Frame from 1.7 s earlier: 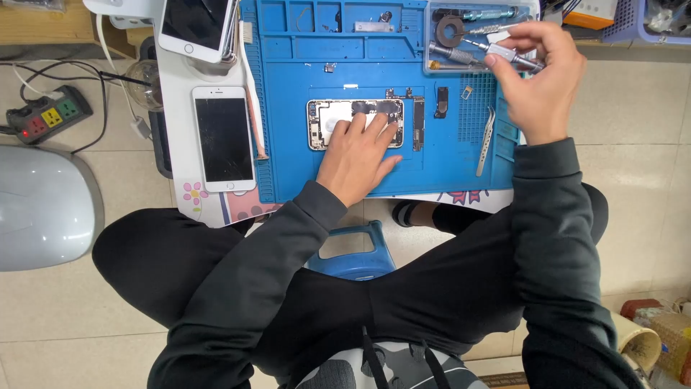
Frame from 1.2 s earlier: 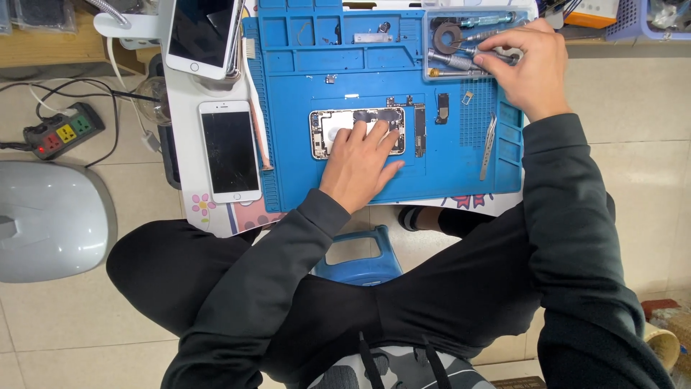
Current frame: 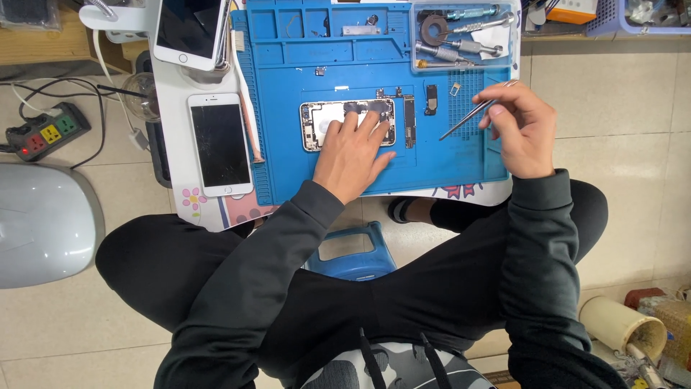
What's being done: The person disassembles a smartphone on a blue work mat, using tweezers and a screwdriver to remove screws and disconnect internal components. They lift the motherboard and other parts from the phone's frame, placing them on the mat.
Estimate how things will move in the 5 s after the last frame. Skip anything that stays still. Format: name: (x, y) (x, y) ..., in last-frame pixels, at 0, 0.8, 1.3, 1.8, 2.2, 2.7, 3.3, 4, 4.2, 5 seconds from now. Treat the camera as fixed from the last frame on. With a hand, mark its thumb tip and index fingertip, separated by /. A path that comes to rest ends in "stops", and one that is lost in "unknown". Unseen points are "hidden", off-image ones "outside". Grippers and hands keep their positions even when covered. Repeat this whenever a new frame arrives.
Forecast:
curved metal tweezers: (475, 111) (441, 124) (425, 123) (415, 121) (413, 119) (413, 120) (415, 120) (429, 120) (431, 121) (436, 138)
left hand: (392, 152)/(386, 126) (391, 154)/(384, 125) (393, 153)/(385, 125) (392, 152)/(384, 124) (393, 152)/(384, 126) (392, 153)/(384, 125) (392, 152)/(384, 126) (377, 131)/(384, 132) stops
right hand: (493, 104)/(480, 95) (414, 112)/(414, 105) (405, 118)/(406, 117) (398, 115)/(403, 120) (397, 115)/(403, 118) (397, 115)/(401, 119) (399, 115)/(403, 119) (405, 121)/(404, 127) (407, 120)/(407, 127) (405, 132)/(407, 131)

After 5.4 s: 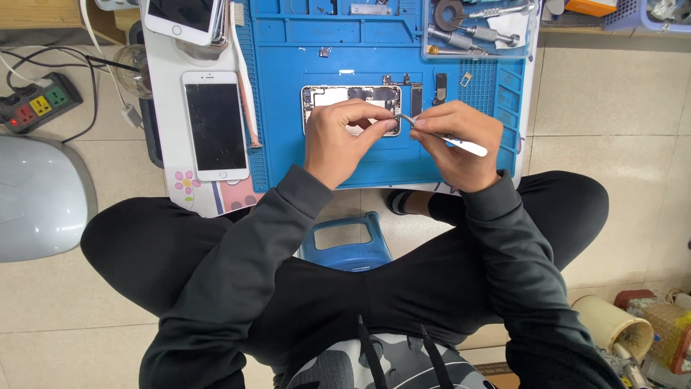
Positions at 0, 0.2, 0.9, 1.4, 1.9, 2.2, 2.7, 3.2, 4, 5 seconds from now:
curved metal tweezers: (445, 137) (444, 137) (436, 158) (412, 159) (412, 157) (483, 138) (479, 152) (483, 130) (477, 144) (477, 144)
left hand: (388, 120)/(395, 115) (387, 121)/(394, 117) (376, 136)/(385, 125) (384, 137)/(384, 126) (386, 138)/(383, 125) (384, 138)/(382, 126) (384, 140)/(384, 132) (318, 129)/(317, 126) (154, 262)/(90, 253) (146, 293)/(105, 289)
right hand: (411, 125)/(411, 126) (410, 126)/(410, 128) (411, 153)/(413, 151) (397, 151)/(393, 150) (395, 151)/(396, 148) (459, 121)/(460, 117) (470, 154)/(476, 125) (464, 157)/(470, 131) (574, 226)/(604, 206) (571, 249)/(603, 224)

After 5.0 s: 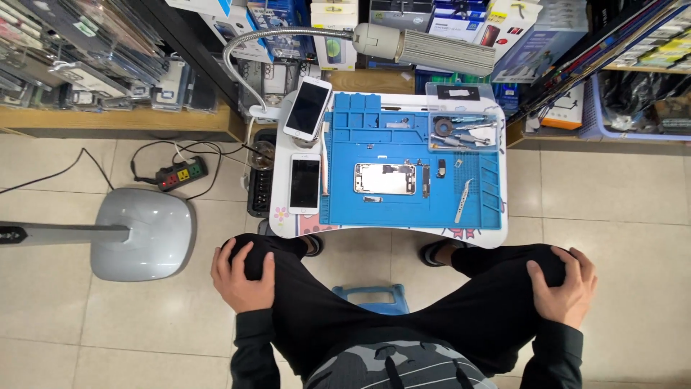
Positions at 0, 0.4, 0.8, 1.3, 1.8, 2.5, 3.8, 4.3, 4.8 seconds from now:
silver precision screwdriver: (470, 138) (470, 138) (470, 138) (470, 138) (480, 138) (453, 177) (431, 171) stops
left hand: (268, 253)/(251, 245) (289, 176)/(300, 186) (333, 145)/(339, 157) (375, 162)/(378, 160) (406, 199)/(407, 182) (412, 210)/(409, 187) stops
right hand: (532, 266)/(553, 249) (583, 179)/(565, 180) (523, 142)/(506, 147) (465, 132)/(468, 130) (473, 140)/(474, 134) (441, 177)/(441, 174) (422, 173)/(423, 170) stops

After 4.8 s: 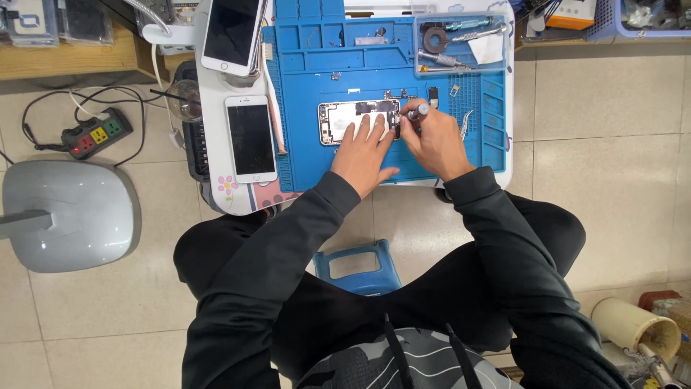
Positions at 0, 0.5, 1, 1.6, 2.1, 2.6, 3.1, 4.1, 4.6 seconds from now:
right hand: (403, 116)/(404, 114) (402, 115)/(405, 112) (407, 119)/(404, 98) (405, 107)/(401, 102) (404, 111)/(403, 109) (414, 118)/(410, 112) stops

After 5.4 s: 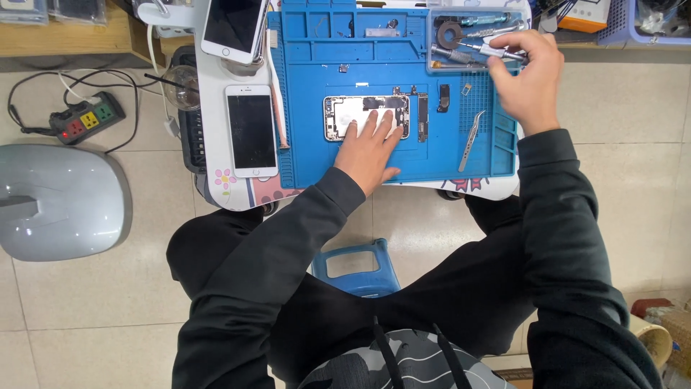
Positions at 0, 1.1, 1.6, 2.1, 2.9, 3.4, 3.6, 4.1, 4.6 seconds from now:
curved metal tweezers: (471, 140) (469, 142) (488, 134) (483, 115) (437, 117) (430, 116) stops
right hand: (494, 57)/(492, 46) (467, 140)/(464, 140) (481, 136)/(477, 140) (475, 117)/(472, 116) (420, 117)/(424, 120) (414, 116)/(419, 118) stops

